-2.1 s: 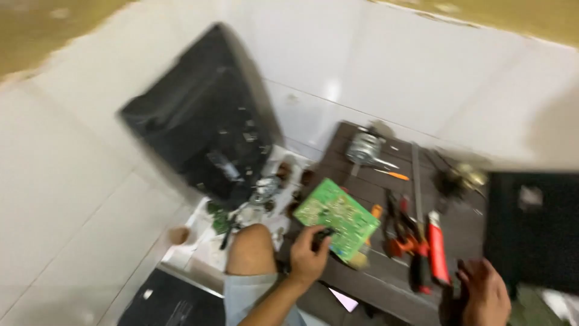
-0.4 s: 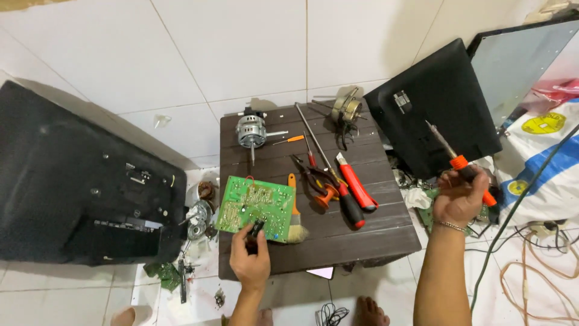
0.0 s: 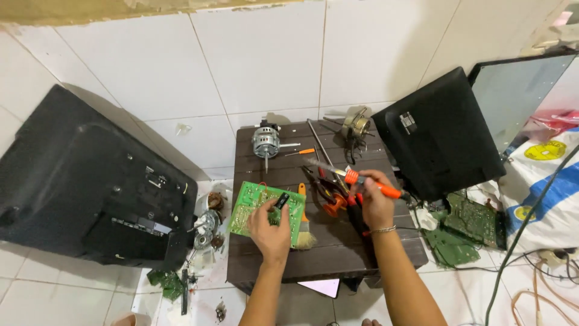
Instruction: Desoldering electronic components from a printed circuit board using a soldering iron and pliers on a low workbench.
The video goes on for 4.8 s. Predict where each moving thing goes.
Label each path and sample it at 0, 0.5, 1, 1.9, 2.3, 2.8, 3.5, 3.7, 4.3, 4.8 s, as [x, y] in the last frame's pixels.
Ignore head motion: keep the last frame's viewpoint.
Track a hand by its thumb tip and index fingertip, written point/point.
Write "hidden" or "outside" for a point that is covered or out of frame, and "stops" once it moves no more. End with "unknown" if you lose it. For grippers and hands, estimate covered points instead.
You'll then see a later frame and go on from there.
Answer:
orange-handled soldering iron: [356, 178] [352, 184] [342, 190] stops
right hand: [368, 180]/[362, 172] [363, 183]/[357, 177] [349, 188]/[345, 183] stops

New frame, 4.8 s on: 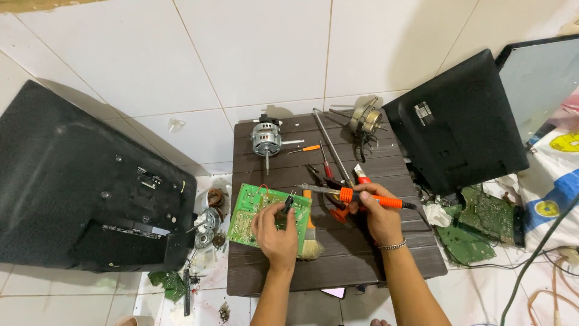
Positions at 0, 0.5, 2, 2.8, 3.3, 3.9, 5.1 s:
orange-handled soldering iron: [352, 196] [352, 199] [382, 176] [379, 176] [378, 175] [558, 195] hidden
small black capacitor: [288, 204] [287, 204] [282, 205] [287, 246] [286, 242] [290, 239] [297, 244]
left hand: [292, 211]/[282, 206] [292, 210]/[281, 205] [288, 209]/[275, 206] [291, 248]/[280, 246] [292, 248]/[280, 243] [294, 244]/[282, 239] [301, 248]/[290, 243]
right hand: [362, 196]/[356, 189] [360, 201]/[355, 192] [398, 174]/[388, 170] [395, 174]/[385, 171] [394, 175]/[383, 171] [568, 194]/[567, 194] [447, 227]/[433, 229]

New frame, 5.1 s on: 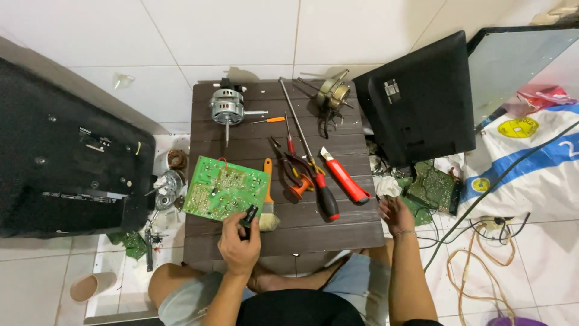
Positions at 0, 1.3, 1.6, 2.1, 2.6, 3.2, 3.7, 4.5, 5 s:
red utility knife: [345, 177] [340, 172] [359, 170] [369, 167] [367, 168] [366, 170] [365, 168] [372, 162] [372, 164]
small black capacitor: [250, 216] [244, 216] [245, 218] [244, 219] [243, 218] [241, 219] [197, 240] [185, 233] [182, 231]
left hand: [254, 219]/[243, 215] [248, 216]/[239, 215] [250, 218]/[240, 217] [250, 218]/[240, 219] [248, 217]/[237, 214] [249, 217]/[242, 208] [201, 244]/[193, 232] [195, 260]/[193, 260] [181, 229]/[182, 232]
right hand: [400, 197]/[388, 198] [349, 190]/[351, 170] [369, 187]/[376, 166] [381, 182]/[381, 166] [370, 185]/[374, 171] [368, 187]/[373, 175] [370, 179]/[369, 169] [379, 176]/[379, 167] [378, 175]/[381, 166]

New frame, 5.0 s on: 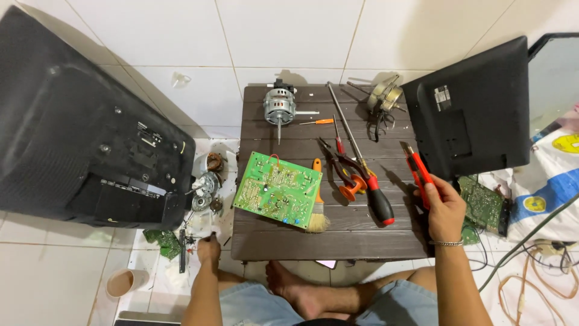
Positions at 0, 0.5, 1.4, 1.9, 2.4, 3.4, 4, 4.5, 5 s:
red utility knife: [420, 174] [420, 176] [382, 188] [367, 185] [364, 183] [359, 185] [379, 168] [365, 178] [359, 196]
small black capacitor: [213, 235] [254, 196] [316, 193] [314, 181] [317, 178] [321, 181] [322, 183] [319, 188] [314, 181]
left hand: [213, 233]/[213, 237] [261, 203]/[249, 195] [325, 198]/[316, 186] [322, 187]/[313, 176] [325, 182]/[315, 171] [309, 177]/[326, 193] [309, 179]/[327, 198] [306, 178]/[323, 201] [324, 189]/[311, 181]
right hand: [428, 184]/[430, 176] [422, 189]/[429, 173] [389, 203]/[391, 186] [375, 203]/[375, 185] [374, 200]/[375, 182] [371, 201]/[369, 185] [385, 184]/[386, 168] [376, 195]/[377, 179] [366, 212]/[366, 193]

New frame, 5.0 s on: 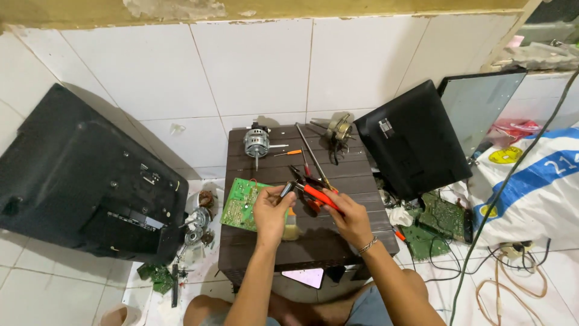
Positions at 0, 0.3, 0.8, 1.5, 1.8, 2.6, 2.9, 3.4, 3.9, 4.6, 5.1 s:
red utility knife: [318, 195] [318, 192] [320, 196] [326, 192] [318, 194] [325, 194] [315, 194] [317, 194] [317, 193] [326, 186] [322, 190]
left hand: [294, 195]/[284, 191] [290, 195]/[287, 193] [292, 197]/[288, 194] [290, 196]/[286, 192] [291, 194]/[287, 191] [276, 185]/[292, 192] [277, 187]/[292, 198] [275, 187]/[289, 200] [278, 189]/[284, 197] [282, 192]/[287, 194] [290, 194]/[281, 189]
right hand: [325, 207]/[322, 191] [326, 204]/[322, 190] [328, 209]/[324, 194] [331, 204]/[330, 188] [326, 205]/[323, 191] [327, 202]/[326, 187] [321, 204]/[315, 189] [322, 205]/[317, 189] [323, 203]/[318, 188] [328, 196]/[326, 179] [324, 202]/[322, 184]

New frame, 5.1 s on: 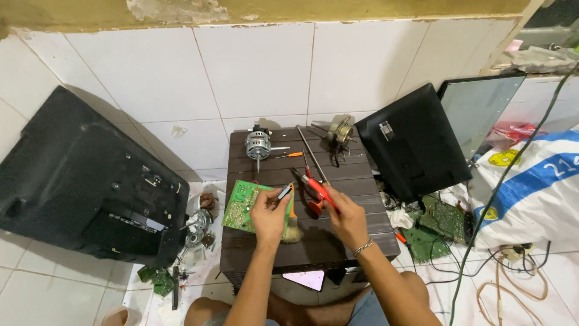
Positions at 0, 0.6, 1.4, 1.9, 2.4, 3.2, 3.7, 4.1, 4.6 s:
red utility knife: [320, 191] [323, 188] [321, 199] [320, 197] [315, 198] [313, 190] [370, 185] [377, 191] [386, 199]
small black capacitor: [283, 193] [282, 190] [282, 191] [288, 193] [286, 192] [288, 186] [233, 205] [214, 226] hidden
left hand: [288, 195]/[279, 191] [282, 193]/[280, 194] [276, 193]/[280, 190] [280, 194]/[287, 194] [277, 192]/[285, 195] [286, 190]/[284, 187] [237, 211]/[231, 207] [213, 232]/[206, 232] unknown
right hand: [322, 203]/[320, 186] [324, 199]/[324, 181] [323, 210]/[320, 194] [322, 209]/[317, 193] [318, 210]/[313, 195] [317, 202]/[316, 186] [369, 197]/[370, 197] [375, 198]/[377, 194] [383, 204]/[381, 202]

